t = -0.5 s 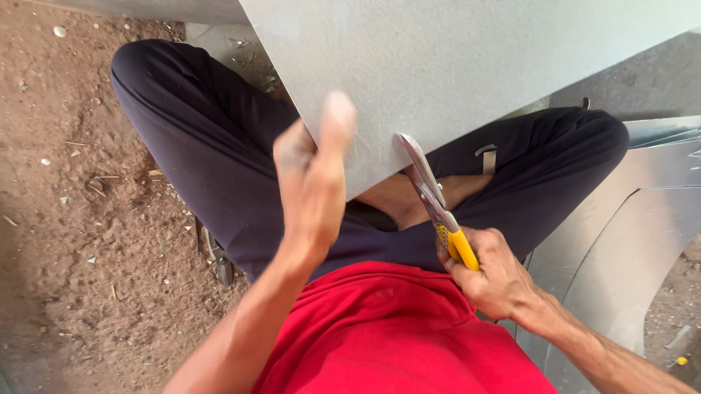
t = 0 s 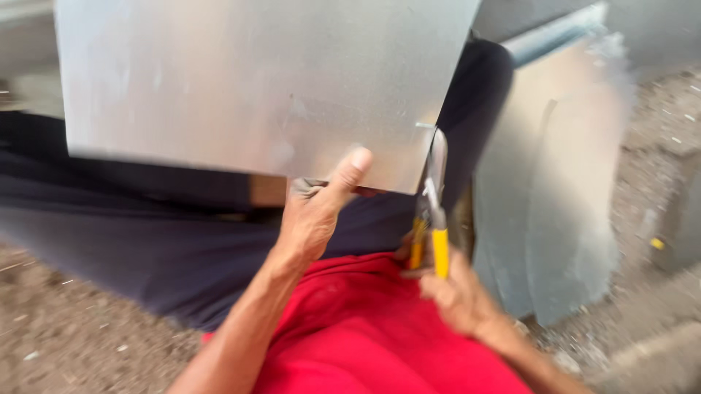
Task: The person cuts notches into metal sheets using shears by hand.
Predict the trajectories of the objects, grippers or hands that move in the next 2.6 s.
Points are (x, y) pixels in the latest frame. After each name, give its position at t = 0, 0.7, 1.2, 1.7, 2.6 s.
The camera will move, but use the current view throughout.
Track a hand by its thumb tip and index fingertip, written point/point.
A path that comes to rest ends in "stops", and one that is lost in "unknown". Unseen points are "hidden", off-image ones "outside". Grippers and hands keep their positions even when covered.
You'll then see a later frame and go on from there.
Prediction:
large flat metal sheet: (268, 82) (301, 95) (285, 95) (293, 95) (255, 44)
yellow-handled metal shears: (434, 206) (437, 220) (433, 209) (431, 206) (449, 213)
left hand: (355, 163)/(365, 165) (417, 164)/(417, 160) (411, 176)/(411, 171) (411, 181)/(413, 179) (311, 199)/(309, 160)
right hand: (426, 284)/(407, 247) (424, 287)/(410, 254) (422, 272)/(413, 259) (413, 261)/(405, 251) (445, 257)/(436, 257)

